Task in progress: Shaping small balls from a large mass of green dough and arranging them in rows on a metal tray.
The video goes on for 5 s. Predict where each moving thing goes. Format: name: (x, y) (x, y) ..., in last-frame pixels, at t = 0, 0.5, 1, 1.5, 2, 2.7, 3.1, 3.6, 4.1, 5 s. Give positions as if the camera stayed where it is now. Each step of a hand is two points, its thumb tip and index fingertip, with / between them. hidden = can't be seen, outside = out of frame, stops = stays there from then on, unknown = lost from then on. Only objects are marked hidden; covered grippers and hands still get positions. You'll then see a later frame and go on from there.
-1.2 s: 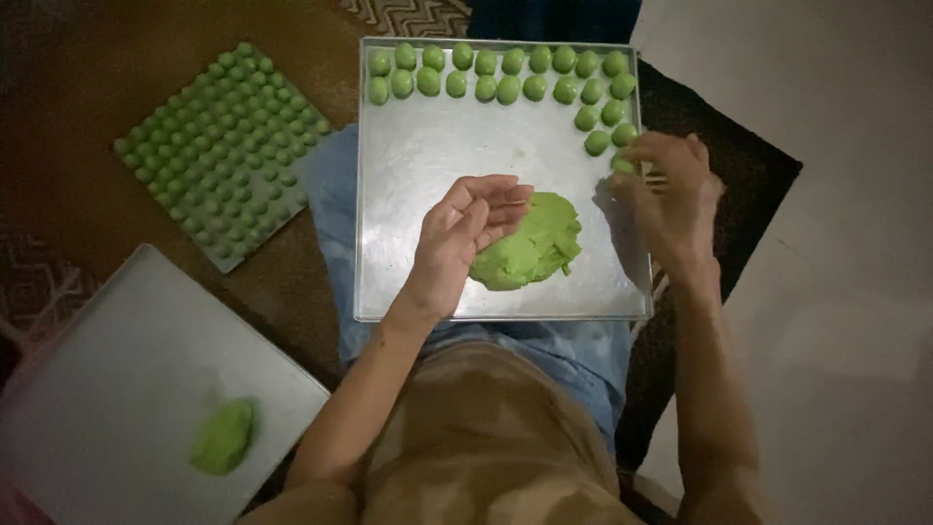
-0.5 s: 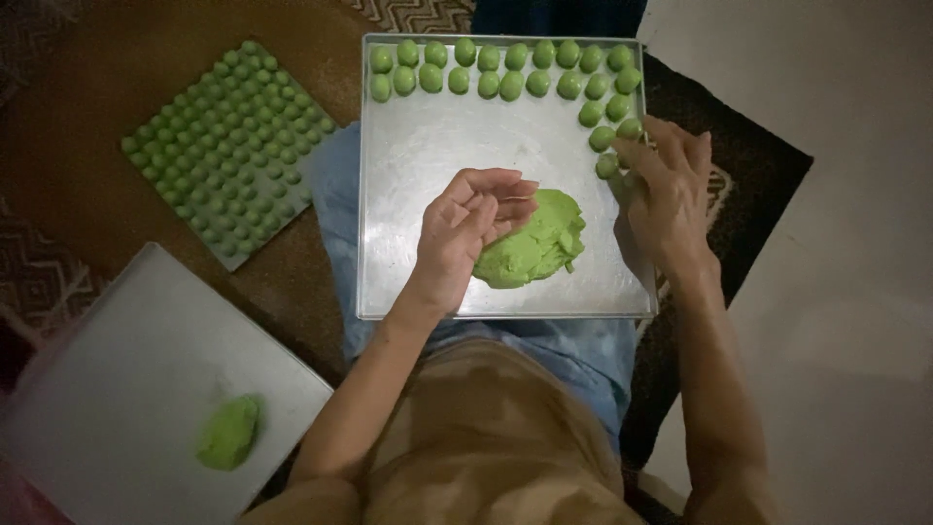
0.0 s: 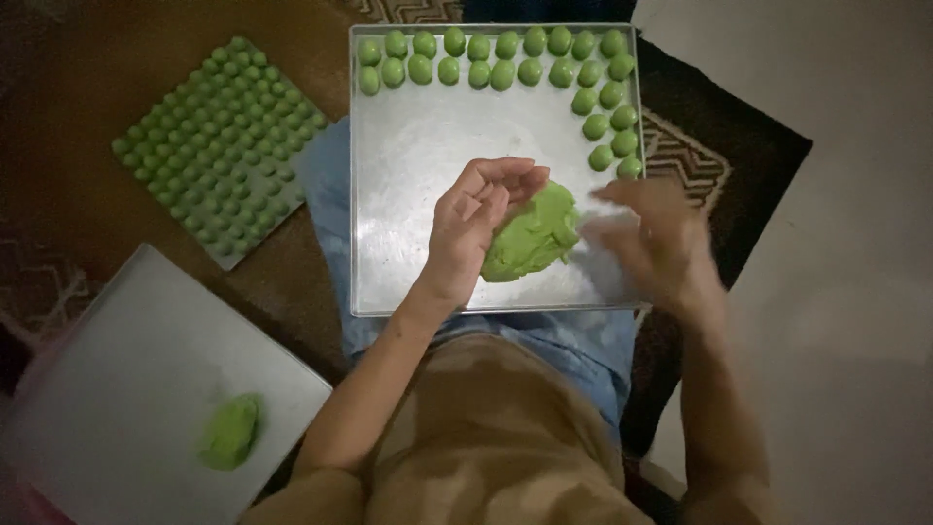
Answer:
small piece of green dough: hidden hidden hidden hidden (595, 216) (562, 207) (552, 224) (553, 234) (550, 238) (512, 208)
left hand: (503, 186)/(528, 163) (486, 182)/(519, 157) (531, 187)/(568, 154) (531, 187)/(555, 158) (536, 191)/(556, 164) (549, 226)/(565, 178) (535, 209)/(558, 201) (536, 223)/(554, 216) (545, 236)/(554, 221) (506, 192)/(511, 143)
right hand: (602, 224)/(595, 194) (603, 213)/(600, 198) (559, 221)/(564, 186) (558, 232)/(561, 190) (590, 223)/(590, 212) (573, 213)/(579, 189) (563, 224)/(562, 195) (554, 240)/(547, 205) (576, 215)/(563, 215) (525, 255)/(545, 160)

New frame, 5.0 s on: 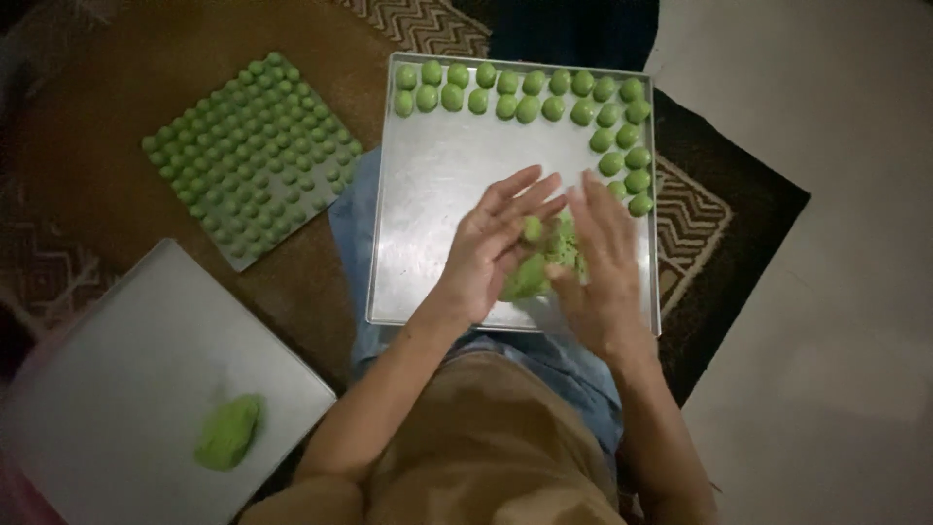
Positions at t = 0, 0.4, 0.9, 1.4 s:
left hand: (527, 214)/(535, 169) (485, 175)/(583, 166) (458, 150)/(539, 120) (477, 172)/(568, 151)
right hand: (545, 274)/(568, 186) (494, 333)/(484, 227) (515, 349)/(501, 264) (518, 307)/(525, 227)

